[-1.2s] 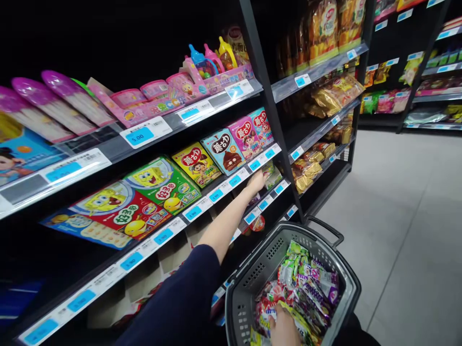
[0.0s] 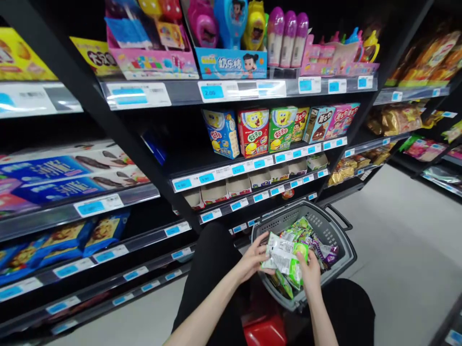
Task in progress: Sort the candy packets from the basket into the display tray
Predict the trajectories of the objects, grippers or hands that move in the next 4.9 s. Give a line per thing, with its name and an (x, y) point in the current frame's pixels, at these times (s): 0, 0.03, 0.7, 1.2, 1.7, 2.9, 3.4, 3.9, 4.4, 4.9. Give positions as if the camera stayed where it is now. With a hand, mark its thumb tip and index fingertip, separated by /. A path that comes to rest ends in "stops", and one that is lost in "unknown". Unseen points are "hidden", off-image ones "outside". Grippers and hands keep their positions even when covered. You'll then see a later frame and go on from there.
green candy packet: (286, 258) (285, 256) (286, 302) (281, 263) (288, 260) (287, 261) (286, 261) (284, 259) (288, 256) (290, 251)
left hand: (270, 257)/(269, 233) (271, 256)/(268, 233) (282, 292)/(284, 291) (274, 247)/(280, 256) (280, 258)/(280, 254) (279, 257)/(279, 260) (279, 257)/(280, 258) (276, 254)/(276, 255) (279, 261)/(279, 265) (275, 250)/(276, 253)
right hand: (298, 252)/(299, 251) (298, 252)/(299, 250) (294, 261)/(289, 260) (280, 274)/(281, 256) (304, 256)/(296, 257) (302, 255)/(298, 256) (302, 255)/(299, 256) (300, 255)/(295, 260) (304, 256)/(298, 260) (305, 256)/(300, 263)

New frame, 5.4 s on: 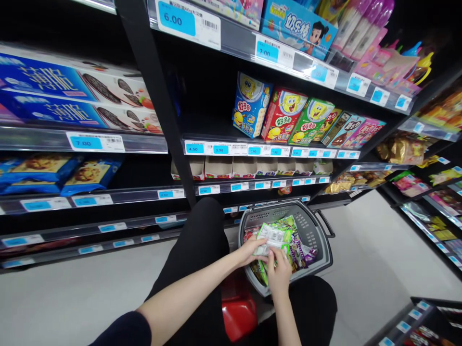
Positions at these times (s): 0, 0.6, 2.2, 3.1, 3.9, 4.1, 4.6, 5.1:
green candy packet: (272, 240) (274, 256) (279, 249) (280, 251) (265, 238) (267, 237) (273, 253) (273, 251)
left hand: (270, 239)/(272, 237) (273, 260)/(278, 238) (272, 245)/(271, 250) (265, 258)/(270, 257) (267, 235)/(272, 233) (267, 233)/(272, 230) (269, 252)/(273, 242) (267, 243)/(266, 242)
right hand: (270, 252)/(266, 248) (284, 249)/(278, 243) (295, 254)/(292, 258) (294, 255)/(297, 247) (273, 252)/(286, 238) (271, 252)/(281, 237) (288, 259)/(286, 256) (288, 254)/(287, 256)

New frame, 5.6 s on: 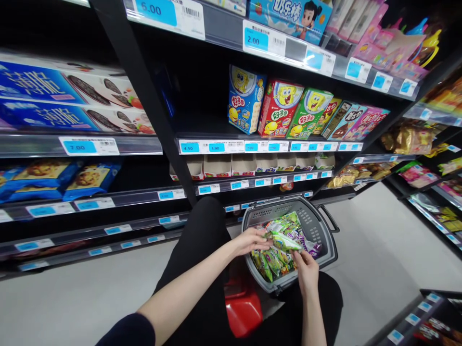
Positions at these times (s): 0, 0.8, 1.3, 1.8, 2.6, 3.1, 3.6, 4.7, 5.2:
green candy packet: (283, 241) (279, 246) (280, 245) (279, 243) (279, 252) (280, 247) (282, 252) (277, 246) (282, 241)
left hand: (267, 242)/(269, 241) (266, 240)/(259, 244) (278, 252)/(279, 240) (275, 243)/(279, 240) (271, 240)/(273, 233) (271, 241)/(272, 228) (275, 246)/(272, 252) (268, 236)/(267, 237) (269, 240)/(271, 242)
right hand: (295, 253)/(295, 250) (295, 251)/(294, 254) (283, 250)/(281, 250) unknown

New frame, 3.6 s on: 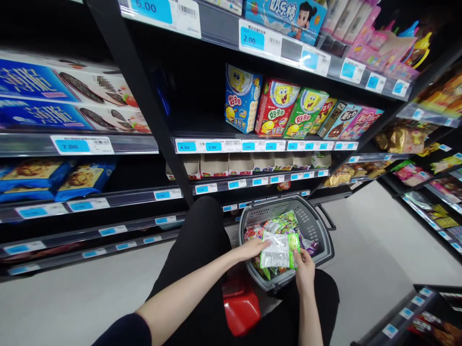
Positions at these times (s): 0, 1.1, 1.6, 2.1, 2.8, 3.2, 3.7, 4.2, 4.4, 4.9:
green candy packet: (279, 250) (275, 244) (279, 239) (277, 244) (278, 243) (277, 241) (280, 242) (278, 243) (276, 248) (275, 240)
left hand: (272, 244)/(269, 250) (265, 235)/(265, 236) (266, 238)/(268, 240) (266, 234)/(260, 242) (265, 235)/(263, 235) (264, 243)/(264, 227) (262, 242)/(265, 237) (262, 243)/(264, 241) (263, 245)/(263, 245) (262, 240)/(263, 240)
right hand: (295, 250)/(295, 249) (289, 247)/(290, 248) (295, 249)/(293, 253) (289, 250)/(290, 259) (291, 250)/(292, 250) (291, 251)/(295, 244) (288, 253)/(289, 249) (292, 250)/(293, 249) (291, 249)/(292, 247) (293, 251)/(293, 253)

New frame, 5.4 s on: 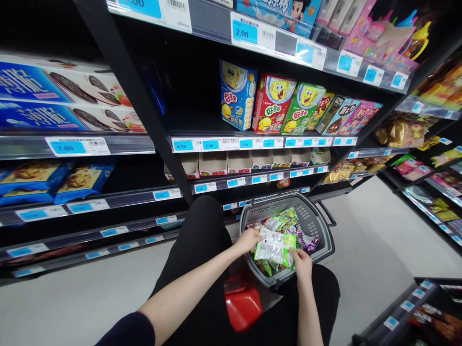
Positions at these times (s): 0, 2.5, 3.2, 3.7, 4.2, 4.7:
green candy packet: (275, 247) (279, 252) (272, 245) (267, 277) (272, 234) (274, 240)
left hand: (262, 239)/(258, 244) (290, 237)/(300, 250) (266, 242)/(263, 233) (265, 255)/(270, 248) (264, 235)/(263, 215) (265, 245)/(266, 228)
right hand: (291, 247)/(293, 258) (296, 236)/(292, 225) (282, 244)/(283, 238) (288, 245)/(281, 240) (287, 243)/(294, 236) (287, 252)/(288, 243)

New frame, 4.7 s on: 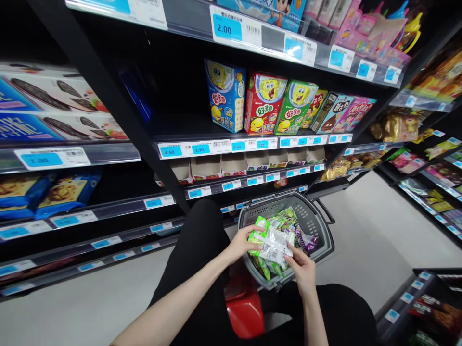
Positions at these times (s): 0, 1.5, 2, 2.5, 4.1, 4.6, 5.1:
right hand: (286, 256)/(287, 245) (290, 247)/(292, 245) (292, 242)/(292, 250) (289, 246)/(292, 244) (286, 249)/(286, 242) (292, 250)/(290, 248) (298, 248)/(294, 245)

